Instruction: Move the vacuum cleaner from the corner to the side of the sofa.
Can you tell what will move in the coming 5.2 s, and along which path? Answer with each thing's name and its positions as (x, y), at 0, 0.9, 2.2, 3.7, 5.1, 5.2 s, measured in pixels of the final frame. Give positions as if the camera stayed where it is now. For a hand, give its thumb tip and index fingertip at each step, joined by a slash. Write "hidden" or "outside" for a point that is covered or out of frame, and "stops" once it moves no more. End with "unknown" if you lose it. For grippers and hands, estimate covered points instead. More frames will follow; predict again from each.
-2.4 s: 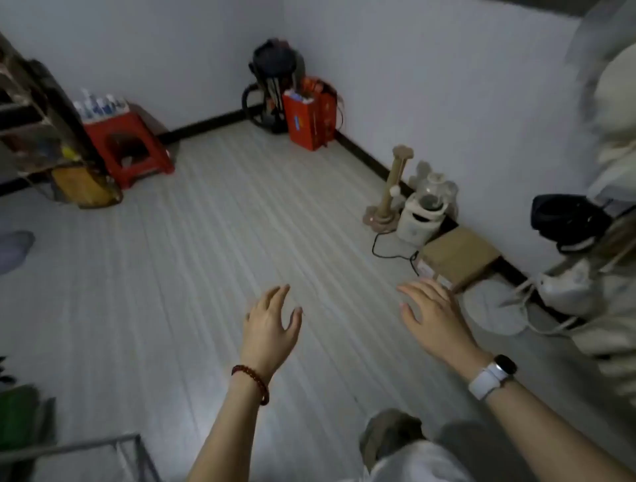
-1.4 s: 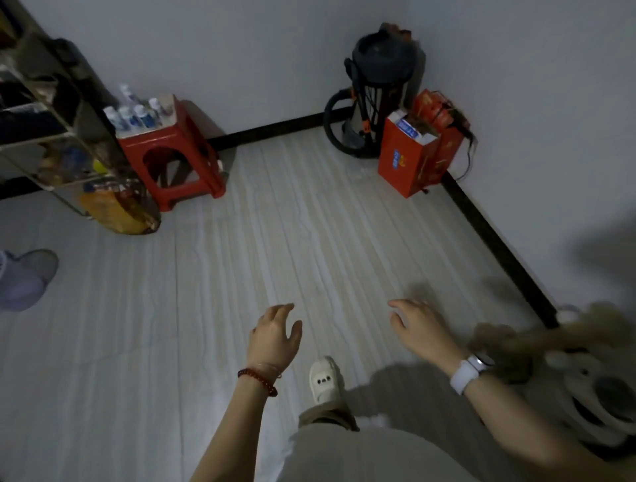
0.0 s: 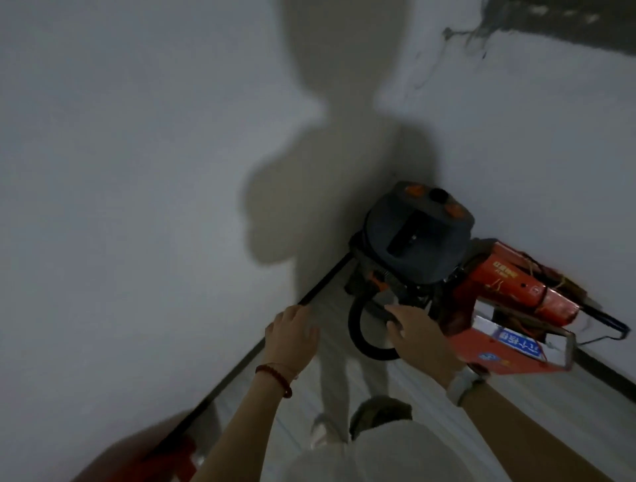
gray canister vacuum cleaner with orange knobs: (412, 244) (409, 245) (418, 435) outside hidden hidden
left hand: (314, 323)/(310, 305) (391, 208)/(393, 196) (408, 408)/(456, 385) outside unknown
right hand: (387, 320)/(385, 303) (405, 219)/(419, 223) (430, 445)/(447, 461) outside unknown

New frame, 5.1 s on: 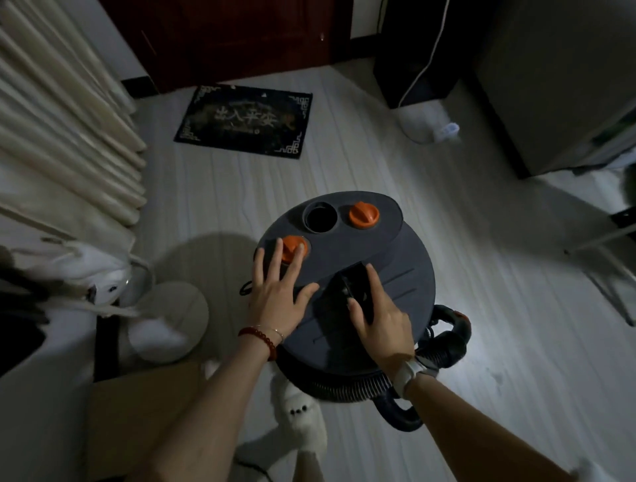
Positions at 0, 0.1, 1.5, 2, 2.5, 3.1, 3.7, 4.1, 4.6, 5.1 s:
gray canister vacuum cleaner with orange knobs: (346, 283) (330, 246) (367, 117) (411, 99) (426, 63) (463, 64) (503, 51) (513, 88) (569, 80) (573, 78)
left hand: (316, 281)/(291, 241) (303, 243)/(277, 206) (371, 115)/(348, 94) (403, 82)/(401, 58) (409, 25)/outside (456, 26)/(477, 1) (500, 4)/outside (523, 36)/(539, 33) (589, 31)/(617, 13) (589, 22)/(616, 7)
right hand: (350, 299)/(368, 257) (334, 253)/(352, 217) (392, 86)/(390, 72) (435, 70)/(447, 68) (426, 27)/(434, 49) (471, 32)/(478, 39) (516, 18)/(521, 37) (525, 54)/(527, 66) (596, 42)/(591, 65) (595, 43)/(603, 66)

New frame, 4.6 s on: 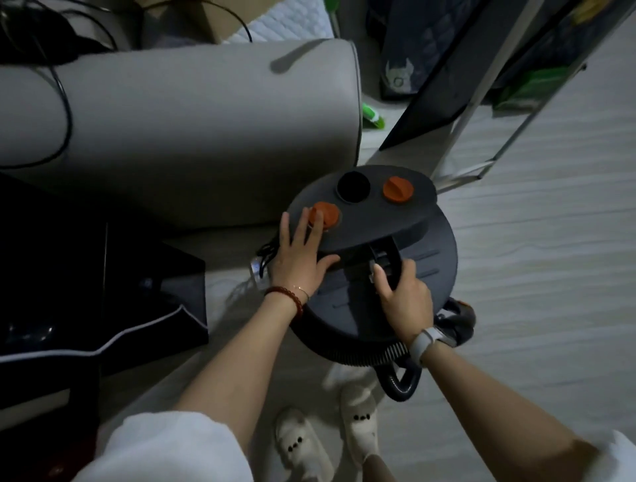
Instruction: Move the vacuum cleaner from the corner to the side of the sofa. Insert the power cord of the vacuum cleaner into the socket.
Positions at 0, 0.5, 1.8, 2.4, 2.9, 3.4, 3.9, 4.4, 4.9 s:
black power cord with plug: (264, 258) (264, 258) (258, 237) (272, 282) (319, 331) (392, 343) (390, 342) (336, 252) (310, 223)
left hand: (335, 249)/(316, 205) (329, 251)/(310, 207) (278, 266)/(281, 255) (294, 304)/(288, 279) (316, 325)/(310, 313) (373, 341)/(371, 341) (354, 343)/(351, 345) (285, 223)/(286, 223) (269, 168)/(275, 159)
right hand: (375, 264)/(395, 270) (373, 263)/(393, 251) (295, 309)/(301, 271) (315, 353)/(321, 312) (346, 403)/(359, 354) (409, 364)/(418, 337) (442, 315)/(443, 310) (413, 242)/(415, 239) (370, 210)/(386, 201)

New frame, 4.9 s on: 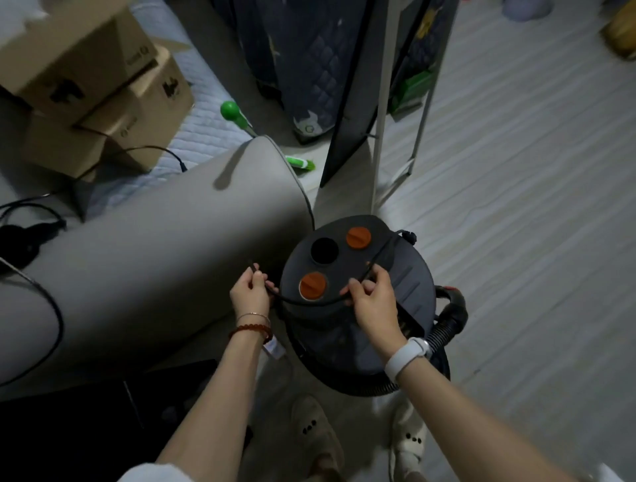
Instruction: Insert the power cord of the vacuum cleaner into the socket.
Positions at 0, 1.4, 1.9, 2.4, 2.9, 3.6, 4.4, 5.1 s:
black power cord with plug: (310, 303) (578, 398) outside outside (333, 257) (225, 264) (181, 270) (259, 212)
left hand: (257, 274)/(256, 263) (535, 318)/(548, 307) (429, 478)/(423, 441) outside (287, 260)/(299, 266) (184, 294)/(191, 293) (149, 297)/(149, 296) (236, 236)/(240, 233)
right hand: (352, 276)/(359, 262) (628, 370)/(627, 358) outside outside (381, 254)/(376, 243) (249, 249)/(237, 232) (199, 243)/(201, 233) (291, 187)/(289, 178)

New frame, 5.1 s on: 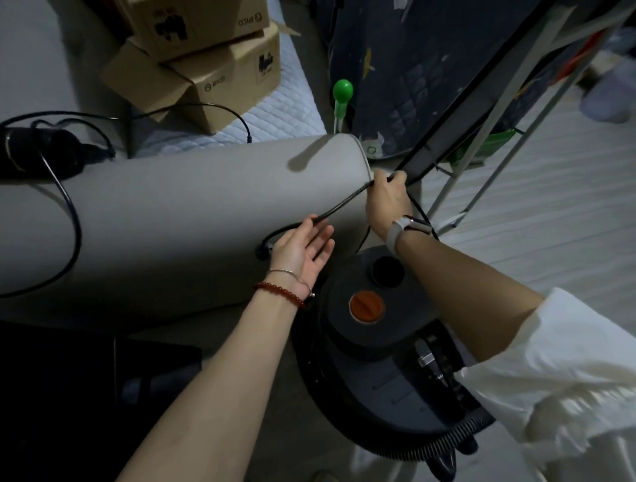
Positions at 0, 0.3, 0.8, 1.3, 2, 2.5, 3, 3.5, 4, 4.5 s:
black power cord with plug: (340, 205) (369, 231) (401, 196) (269, 302) (250, 388) (253, 355) (273, 354) (255, 362) (243, 368) (245, 365)
small white power strip: (263, 353) (263, 353) (263, 353) (263, 353) (263, 353) (263, 353) (266, 354) (249, 361) (241, 363) (240, 363)
left hand: (312, 220)/(320, 218) (329, 230)/(336, 229) (357, 199)/(365, 196) (210, 276)/(219, 267) (240, 397)/(251, 398) (236, 361)/(232, 352) (257, 358)/(264, 334) (252, 367)/(239, 350) (236, 370)/(231, 351) (237, 370)/(231, 353)
right hand: (378, 190)/(376, 180) (408, 222)/(407, 224) (444, 180)/(445, 183) (306, 289)/(308, 288) (259, 368)/(246, 383) (261, 359)/(261, 353) (276, 353)/(279, 355) (260, 361)/(262, 358) (238, 367)/(248, 367) (243, 365)/(244, 362)

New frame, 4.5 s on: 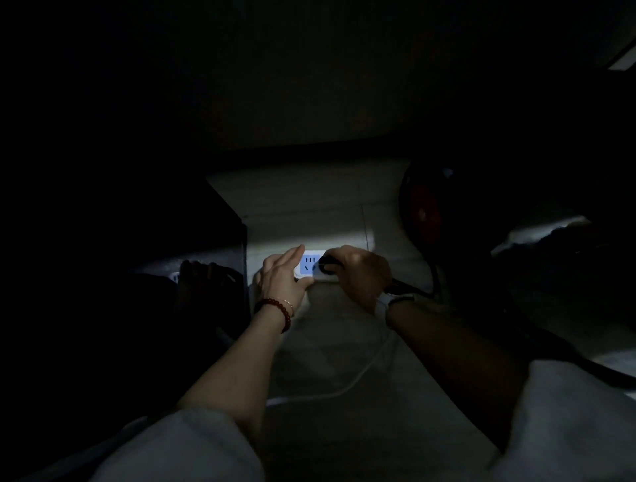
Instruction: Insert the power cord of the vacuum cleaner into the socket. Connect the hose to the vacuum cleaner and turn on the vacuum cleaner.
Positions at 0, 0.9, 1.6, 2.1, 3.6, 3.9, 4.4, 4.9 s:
black power cord with plug: (329, 263) (452, 274) stops

